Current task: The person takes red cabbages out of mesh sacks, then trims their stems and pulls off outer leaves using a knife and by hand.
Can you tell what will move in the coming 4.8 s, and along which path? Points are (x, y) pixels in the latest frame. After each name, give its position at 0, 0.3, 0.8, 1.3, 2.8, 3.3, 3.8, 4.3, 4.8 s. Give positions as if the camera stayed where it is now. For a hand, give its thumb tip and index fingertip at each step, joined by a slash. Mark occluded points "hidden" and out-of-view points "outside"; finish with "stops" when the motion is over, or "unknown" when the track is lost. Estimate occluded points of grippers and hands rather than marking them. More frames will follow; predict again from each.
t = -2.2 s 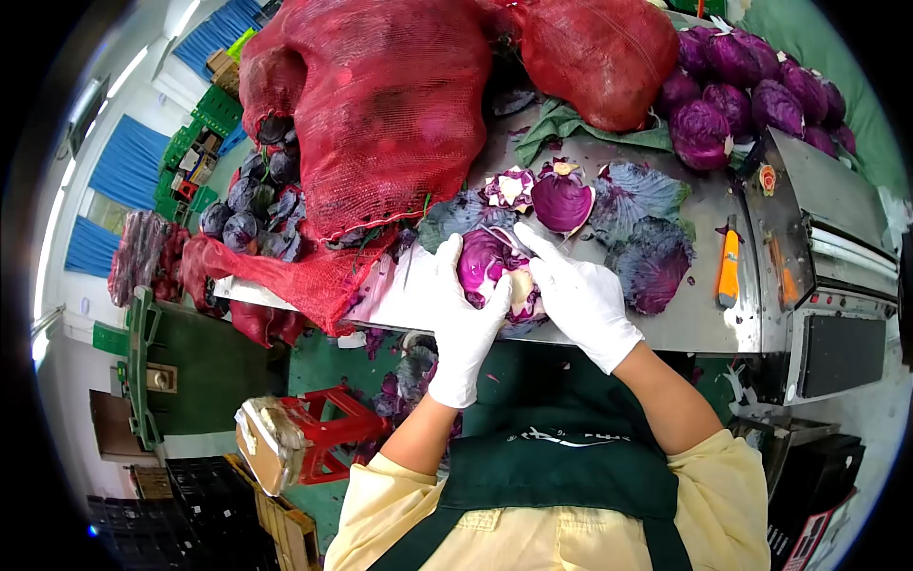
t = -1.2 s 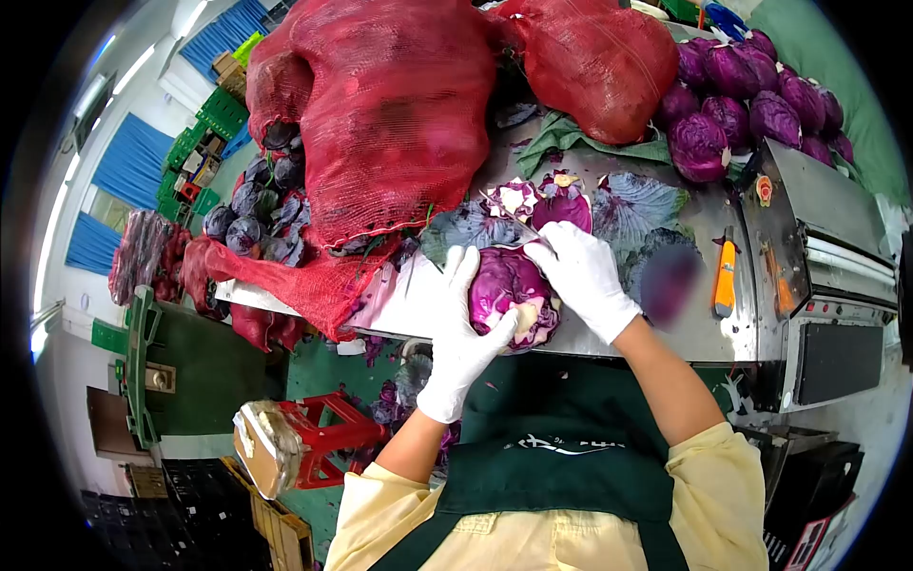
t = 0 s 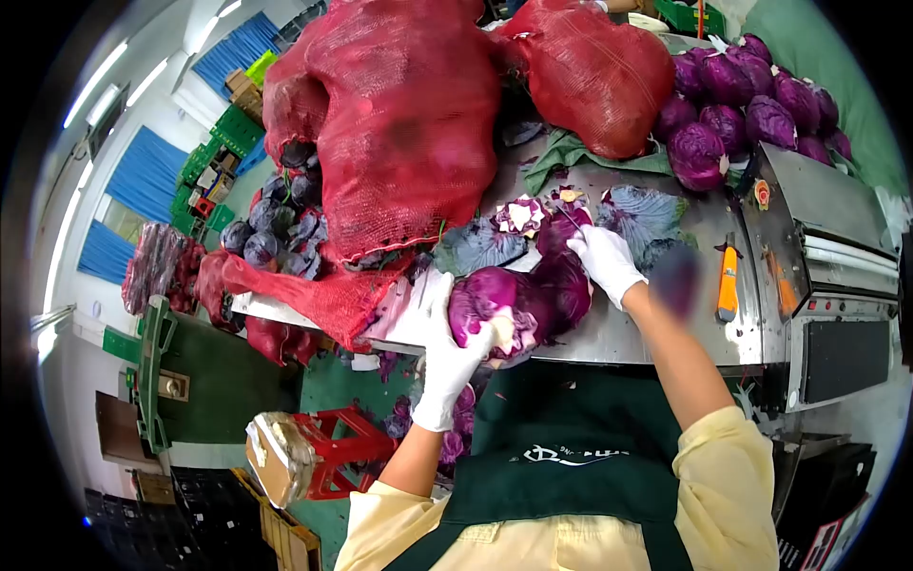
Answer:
red cabbage head: (495, 313) (490, 308) (496, 300) (492, 311) (472, 316) (495, 302) (500, 313) (506, 312) (515, 321)
wooden-handled knife: (578, 228) (577, 257) (527, 269) (537, 222) (554, 236) (537, 244) (546, 248) (555, 251) hidden
large dark cupped cabbage leaf: (562, 290) (530, 248) (530, 248) (539, 238) (514, 233) (501, 200) stops
long purple cabbage leaf: hidden hidden hidden hidden (426, 263) (427, 260) (427, 260) (457, 241) (485, 233)
left hand: (486, 322)/(448, 276) (475, 309)/(439, 281) (480, 290)/(461, 258) (481, 326)/(451, 282) (458, 318)/(417, 282) (488, 297)/(456, 268) (483, 326)/(457, 281) (500, 311)/(463, 273) (517, 342)/(496, 293)
right hand: (569, 239)/(575, 234) (558, 271)/(554, 257) (536, 282)/(527, 249) (551, 225)/(553, 234) (556, 250)/(564, 250) (515, 277)/(531, 262) (570, 244)/(581, 238) (557, 259)/(564, 257) (517, 260)/(528, 232)

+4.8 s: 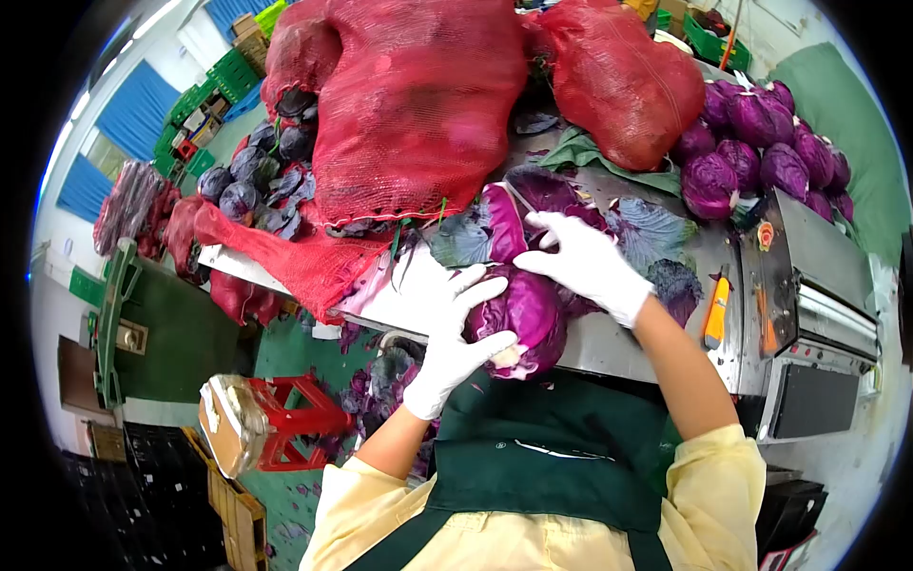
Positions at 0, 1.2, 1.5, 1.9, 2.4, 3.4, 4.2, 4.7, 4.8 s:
red cabbage head: (515, 320) (478, 286) (477, 285) (477, 296) (484, 300) (480, 301) (488, 284) stops
wooden-handled knife: hidden (506, 270) (505, 243) (504, 214) (503, 183) hidden (522, 267) (519, 238) (519, 241)
long purple cabbage leaf: (504, 223) (592, 234) stops
left hand: (513, 341)/(498, 287) (466, 283)/(439, 234) (458, 292)/(440, 247) (467, 302)/(427, 260) (473, 329)/(441, 270) (492, 326)/(433, 286) (458, 237)/(473, 222) stops
right hand: (527, 255)/(540, 228) (515, 285)/(519, 240) (541, 226)/(539, 234) (542, 261)/(539, 252) (513, 200)/(519, 203) (536, 269)/(535, 255) (528, 282)/(528, 232) (514, 254)/(526, 232) (525, 232)/(535, 234)

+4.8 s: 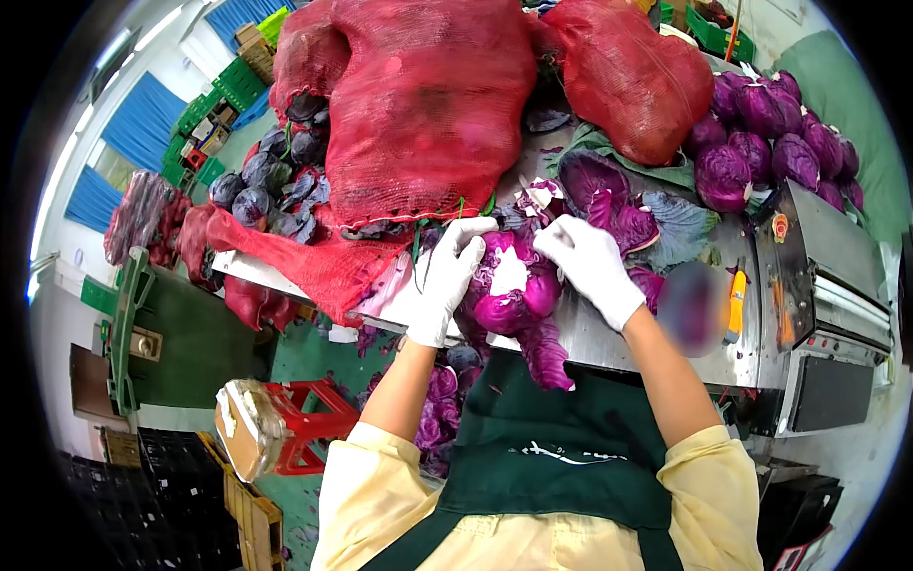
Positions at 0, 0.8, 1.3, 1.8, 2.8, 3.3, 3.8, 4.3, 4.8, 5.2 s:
red cabbage head: (511, 284) (494, 290) (426, 289) (422, 257) (506, 274) (507, 274) (515, 273) (497, 272) (411, 275) (431, 260)
wooden-handled knife: (538, 237) (538, 258) (541, 227) (493, 231) (535, 254) (536, 264) (564, 232) (614, 214) (545, 229) (485, 245)
left hand: (483, 238)/(491, 226) (489, 315)/(453, 251) (367, 282)/(375, 261) (378, 245)/(366, 230) (492, 267)/(466, 232) (495, 266)/(468, 231) (499, 268)/(472, 232) (497, 301)/(455, 239) (384, 293)/(381, 271) (393, 253)/(396, 234)
right hand: (544, 227)/(554, 229) (546, 274)/(552, 267) (552, 244)/(561, 247) (477, 266)/(469, 253) (552, 267)/(546, 238) (542, 276)/(541, 239) (570, 241)/(578, 238) (616, 233)/(625, 227) (538, 234)/(526, 229) (477, 252)/(473, 228)

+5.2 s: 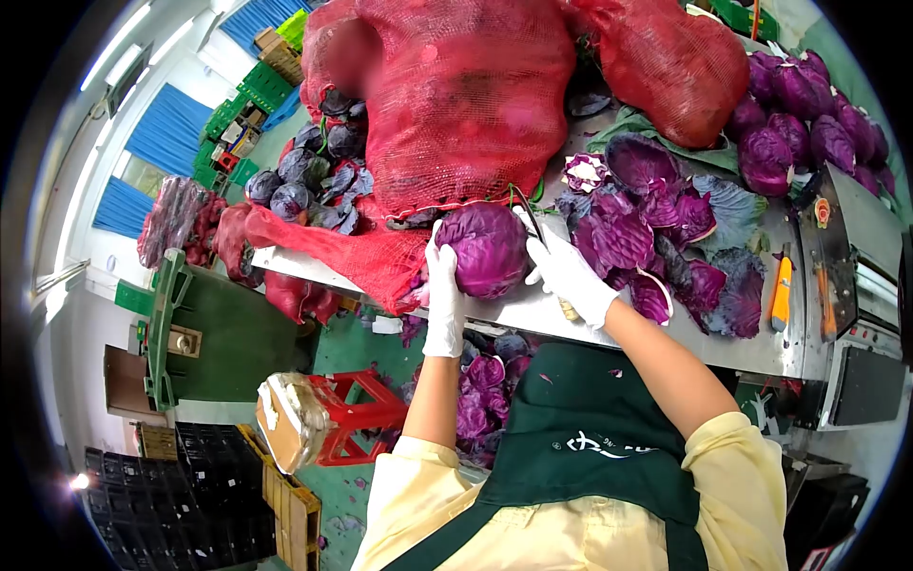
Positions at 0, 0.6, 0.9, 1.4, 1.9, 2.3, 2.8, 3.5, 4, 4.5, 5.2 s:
red cabbage head: (482, 250) (581, 252) (584, 253) (587, 255) (586, 254) (589, 264) (588, 257) (579, 269) (594, 263) (542, 268) (551, 282)
wooden-handled knife: (538, 233) (646, 193) (626, 244) (606, 241) (607, 238) (627, 210) (609, 244) (626, 245) (639, 246) hidden hidden
left hand: (443, 243)/(444, 224) (569, 262)/(534, 201) (579, 257)/(536, 207) (588, 251)/(546, 206) (590, 249)/(544, 210) (586, 256)/(535, 217) (594, 253)/(543, 214) (553, 275)/(526, 232) (580, 250)/(562, 208) (515, 266)/(495, 226) (521, 284)/(499, 258)
right hand: (531, 240)/(525, 215) (652, 243)/(643, 223) (633, 267)/(631, 234) (618, 258)/(626, 210) (617, 252)/(623, 209) (639, 230)/(635, 199) (621, 260)/(623, 218) (652, 204)/(642, 202) (611, 276)/(629, 213) (629, 233)/(639, 227) (572, 248)/(573, 223)

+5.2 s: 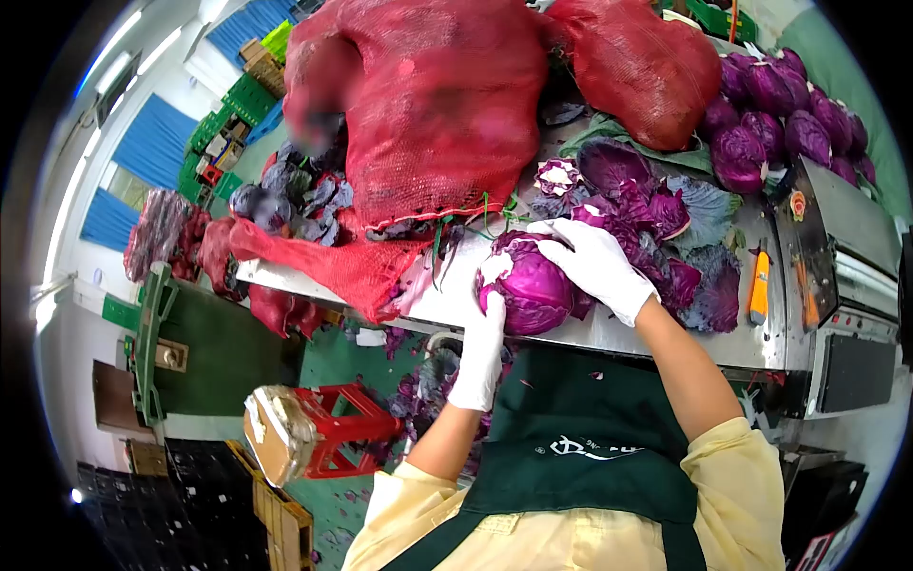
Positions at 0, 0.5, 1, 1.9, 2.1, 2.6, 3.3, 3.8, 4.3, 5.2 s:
red cabbage head: (525, 284) (528, 273) (525, 271) (522, 266) (512, 271) (519, 270) (523, 256) stops
wooden-handled knife: hidden (549, 260) (539, 269) (562, 204) (576, 184) (549, 170) (562, 201) (520, 244) (525, 236) (534, 222)
left hand: (495, 287)/(475, 263) (542, 293)/(481, 231) (539, 294)/(482, 231) (543, 286)/(471, 244) (522, 289)/(457, 252) (525, 285)/(464, 238) (538, 274)/(473, 234) (537, 270)/(468, 229) (538, 287)/(471, 241) (519, 244)/(480, 225)
right hand: (544, 251)/(545, 226) (567, 281)/(557, 239) (554, 281)/(554, 226) (568, 211)/(572, 211) (573, 191)/(578, 198) (539, 178)/(550, 176) (563, 218)/(559, 175) (525, 250)/(514, 203) (567, 191)/(577, 184) (547, 225)/(529, 197)

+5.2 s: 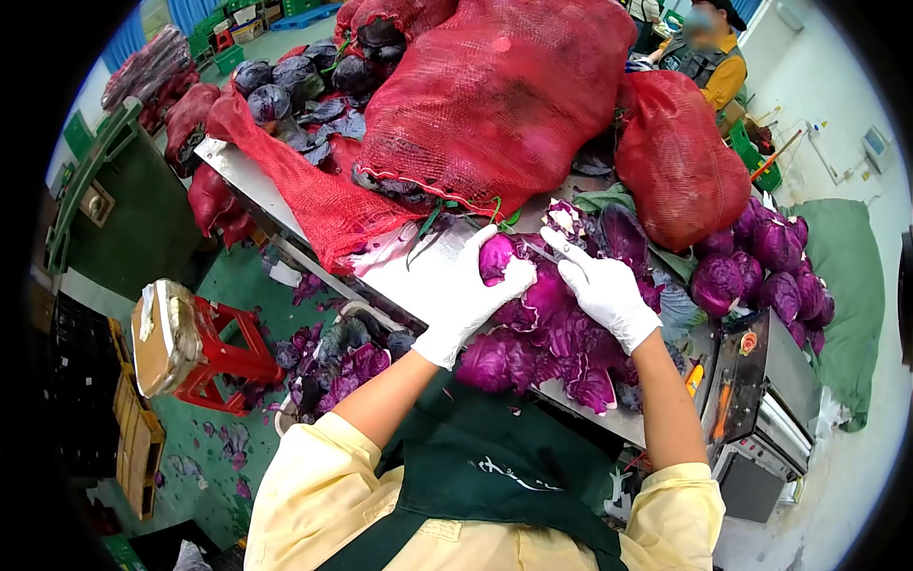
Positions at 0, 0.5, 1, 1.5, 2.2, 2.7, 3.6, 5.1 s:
red cabbage head: (519, 278) (520, 277) (507, 304) (495, 312) (416, 268) (466, 266) (575, 292) (814, 275)
wooden-handled knife: (548, 256) (554, 238) (574, 221) (575, 271) (561, 258) (609, 298) (693, 379) (670, 406)
left hand: (532, 271)/(493, 232) (533, 288)/(494, 236) (504, 339)/(467, 264) (487, 314)/(467, 242) (375, 244)/(418, 242) (442, 256)/(494, 253) (561, 274)/(610, 296) (590, 412)/(633, 352)
right hand: (560, 265)/(553, 231) (566, 250)/(565, 233) (564, 233)/(579, 235) (556, 295)/(559, 277) (553, 277)/(558, 280) (553, 350)/(606, 301) (687, 373)/(663, 367) (683, 381)/(661, 377)

